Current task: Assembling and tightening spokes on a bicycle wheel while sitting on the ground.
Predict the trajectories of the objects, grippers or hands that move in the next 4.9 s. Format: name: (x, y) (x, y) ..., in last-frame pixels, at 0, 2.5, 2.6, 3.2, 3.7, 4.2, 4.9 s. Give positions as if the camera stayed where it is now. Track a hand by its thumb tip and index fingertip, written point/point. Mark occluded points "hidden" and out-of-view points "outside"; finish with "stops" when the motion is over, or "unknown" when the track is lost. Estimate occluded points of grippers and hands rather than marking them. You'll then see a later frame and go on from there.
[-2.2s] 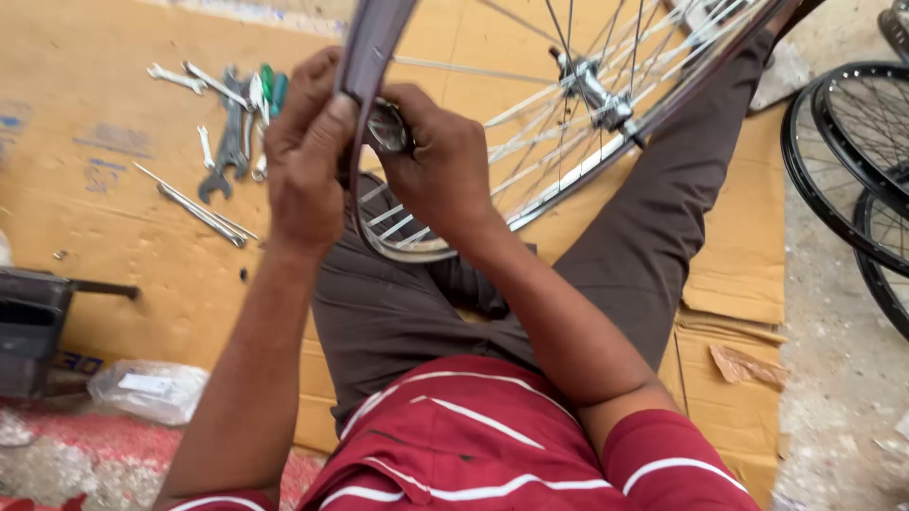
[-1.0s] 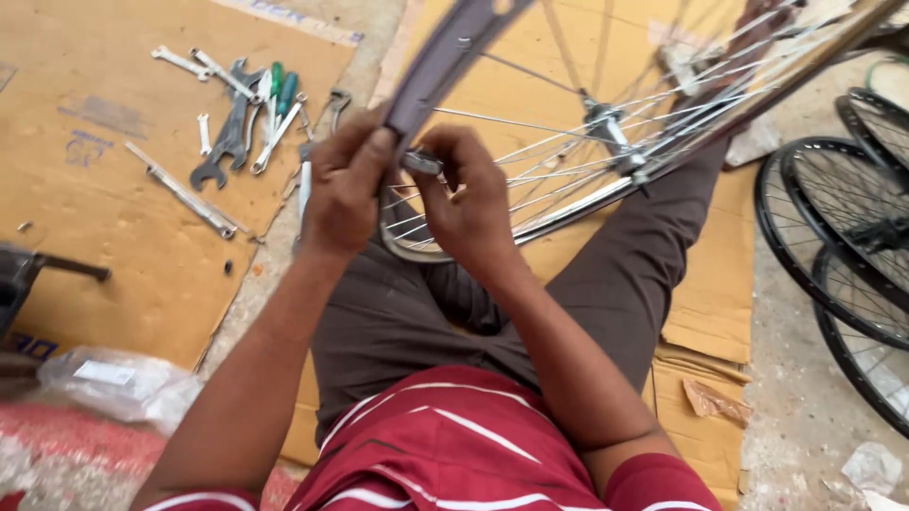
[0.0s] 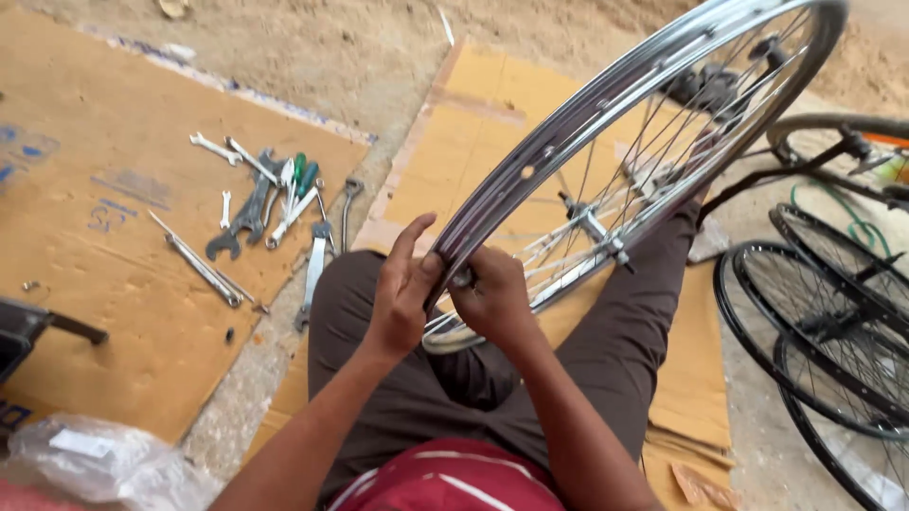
silver spoked bicycle wheel: (594, 229) (582, 228) (592, 224) (635, 255) (612, 273) (618, 268) (645, 267)
round metal spoke key: (462, 275) (496, 291) (514, 278) (517, 267) (492, 267) (488, 270) (496, 255)
left hand: (433, 262)/(431, 222) (526, 349)/(514, 307) (524, 340)/(517, 298) (490, 296)/(491, 246) (433, 293)/(441, 255) (437, 277)/(443, 241) (477, 284)/(480, 238)
right hand: (450, 280)/(457, 266) (482, 295)/(490, 276) (490, 281)/(498, 264) (505, 258)/(511, 239) (500, 265)/(498, 239) (475, 267)/(492, 231) (482, 250)/(496, 227)

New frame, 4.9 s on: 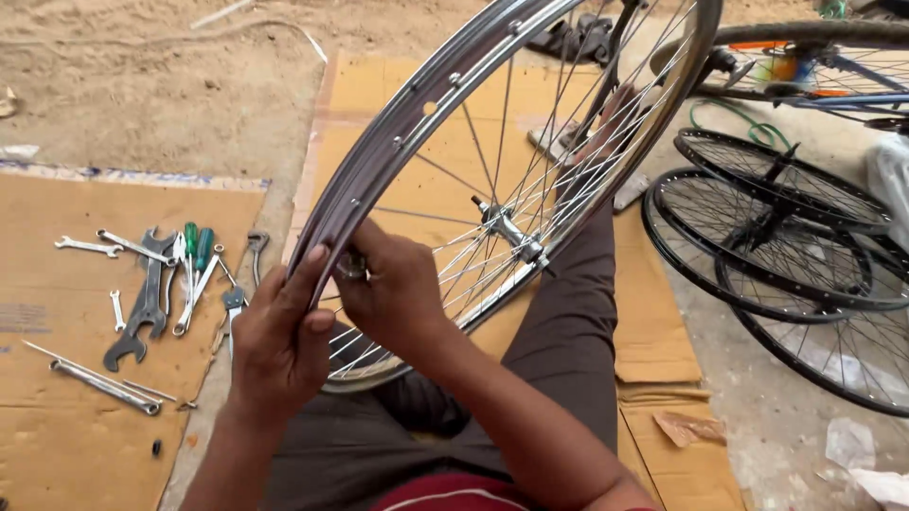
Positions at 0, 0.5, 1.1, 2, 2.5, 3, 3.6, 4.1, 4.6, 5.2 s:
silver spoked bicycle wheel: (511, 234) (503, 246) (501, 237) (452, 252) (464, 251) (478, 244) stops
round metal spoke key: (351, 265) (346, 276) (356, 245) (421, 312) (361, 342) (336, 319) (349, 310) (321, 316) (315, 312) (322, 302)
left hand: (326, 309)/(316, 252) (328, 318)/(313, 260) (313, 338)/(281, 299) (329, 343)/(324, 313) (307, 338)/(323, 279) (281, 328)/(298, 263) (278, 316)/(304, 269) (270, 309)/(289, 264) (264, 300)/(263, 251) (264, 299)/(279, 258)
right hand: (332, 264)/(340, 233) (338, 291)/(355, 238) (357, 260)/(364, 238) (415, 304)/(411, 294) (366, 334)/(363, 322) (326, 346)/(342, 319) (331, 337)/(356, 295) (313, 343)/(329, 312) (325, 292)/(308, 295) (332, 321)/(329, 303)

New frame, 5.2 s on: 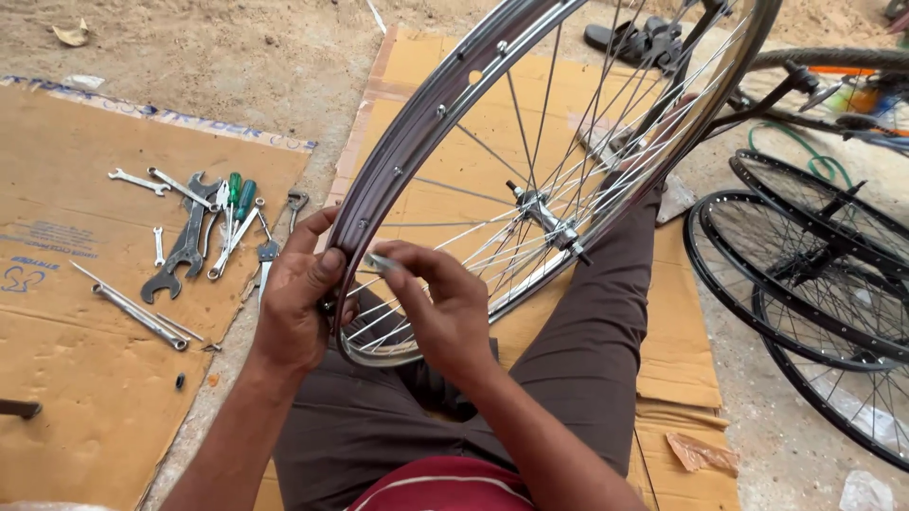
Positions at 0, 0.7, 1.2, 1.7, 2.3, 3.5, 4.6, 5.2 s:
round metal spoke key: (382, 263) (375, 273) (383, 291) (376, 272) (381, 279) (375, 270) (381, 292) (366, 292)
left hand: (330, 251)/(343, 214) (336, 259)/(351, 215) (345, 264)/(355, 214) (332, 256)/(345, 209) (335, 254)/(341, 206) (327, 254)/(340, 209) (328, 270)/(336, 217) (329, 269)/(343, 215)
right hand: (390, 282)/(388, 265) (391, 267)/(373, 268) (378, 305)/(388, 265) (368, 289)/(383, 251) (385, 281)/(369, 253) (367, 287)/(367, 244) (374, 302)/(380, 269) (356, 306)/(359, 264)

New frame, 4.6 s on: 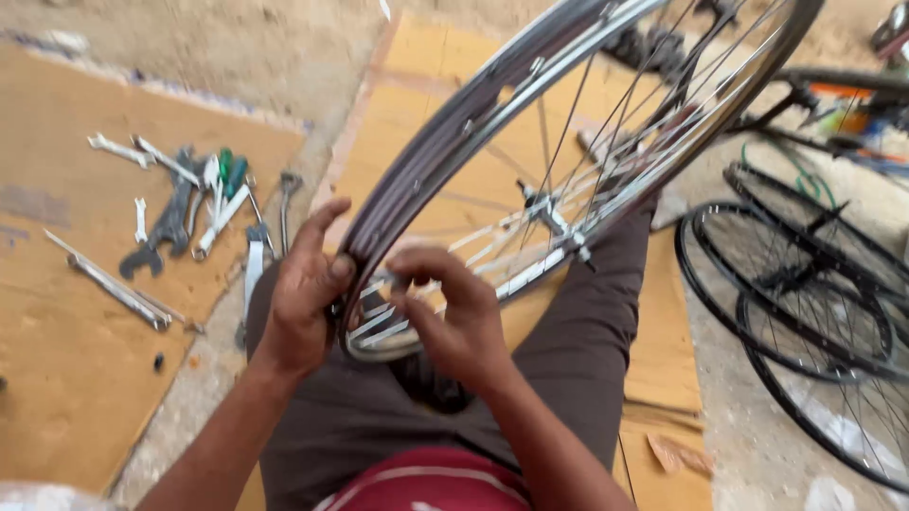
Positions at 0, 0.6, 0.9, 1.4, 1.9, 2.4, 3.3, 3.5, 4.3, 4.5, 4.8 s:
round metal spoke key: (393, 284) (375, 283) (384, 289) (379, 281) (373, 286) (371, 297) (366, 300) (378, 285) (381, 294) (370, 300) (367, 298)
left hand: (341, 259)/(346, 203) (343, 258)/(354, 202) (344, 259)/(353, 201) (340, 261)/(351, 202) (334, 264)/(353, 208) (336, 270)/(354, 207) (333, 269)/(361, 211) (333, 266)/(367, 214) (337, 276)/(363, 216) stops
right hand: (385, 294)/(394, 261) (364, 296)/(369, 254) (375, 287)/(383, 254) (369, 306)/(380, 269) (362, 304)/(361, 255) (363, 299)/(375, 263) (366, 303)/(361, 273) (375, 306)/(389, 268) (374, 300)/(375, 268) (372, 311)/(369, 268) (358, 312)/(371, 274)

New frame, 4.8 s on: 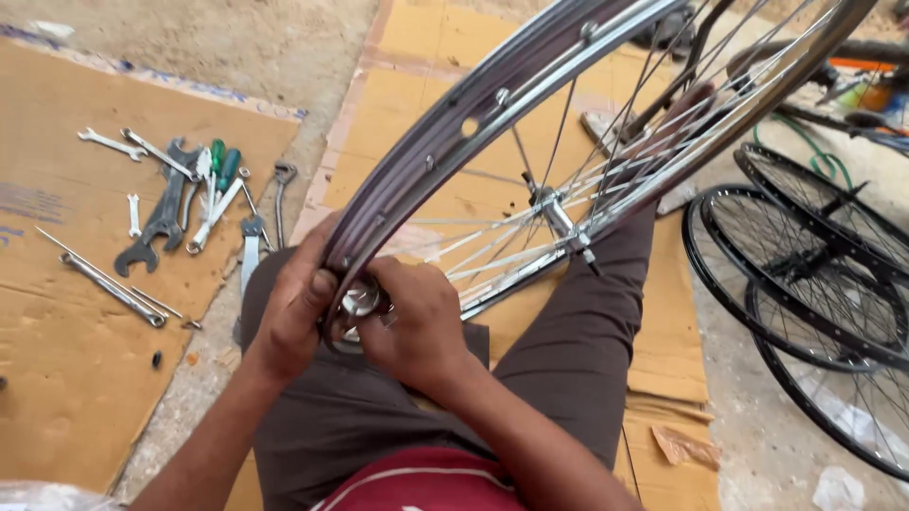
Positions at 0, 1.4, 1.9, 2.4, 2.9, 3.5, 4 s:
silver spoked bicycle wheel: (558, 220) (575, 215) (575, 213) (569, 215) (549, 227) (557, 245) (553, 242)
round metal spoke key: (362, 298) (459, 198) (455, 199) (475, 254) (389, 261) (433, 249) (451, 256)
left hand: (321, 279)/(359, 215) (360, 239)/(371, 285) (355, 241)/(372, 280) (342, 257)/(365, 283) (343, 251)/(361, 237) (382, 233)/(401, 197) (390, 240)/(404, 200)
right hand: (354, 312)/(365, 274) (462, 215)/(459, 180) (453, 216)/(453, 181) (480, 251)/(490, 243) (399, 253)/(390, 240) (424, 255)/(425, 219) (422, 252)/(428, 228)

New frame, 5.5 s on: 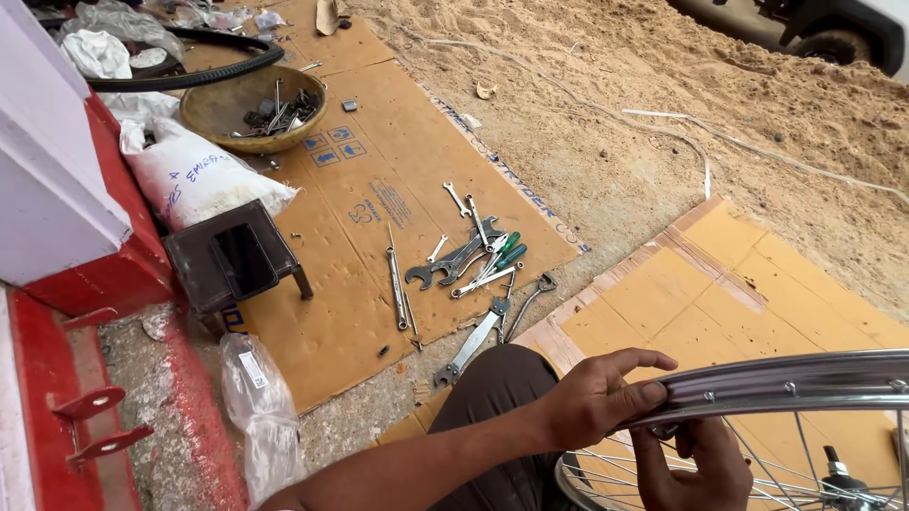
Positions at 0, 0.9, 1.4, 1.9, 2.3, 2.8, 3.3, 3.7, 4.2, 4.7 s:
silver spoked bicycle wheel: (847, 491) (841, 486) (830, 477) (836, 483) (852, 480) (846, 479) (816, 464) (775, 452) (789, 451) (802, 455)
round metal spoke key: (663, 429) (599, 387) (606, 378) (627, 371) (726, 401) (698, 418) (692, 438) (690, 445) (664, 437) (614, 393)
left hand: (653, 386)/(672, 369) (592, 351)/(616, 333) (584, 337)/(605, 342) (612, 337)/(632, 341) (630, 343)/(652, 320) (607, 368)/(635, 355) (608, 397)/(641, 391) (614, 400)/(654, 404) (616, 399)/(640, 395) (588, 359)/(603, 344)
right hand: (633, 417)/(661, 399) (586, 389)/(612, 362) (598, 392)/(624, 360) (610, 387)/(642, 368) (690, 413)/(729, 401) (675, 427)/(706, 410) (675, 445)/(700, 425) (679, 452)/(702, 429) (663, 433)/(672, 407) (604, 408)/(629, 374)

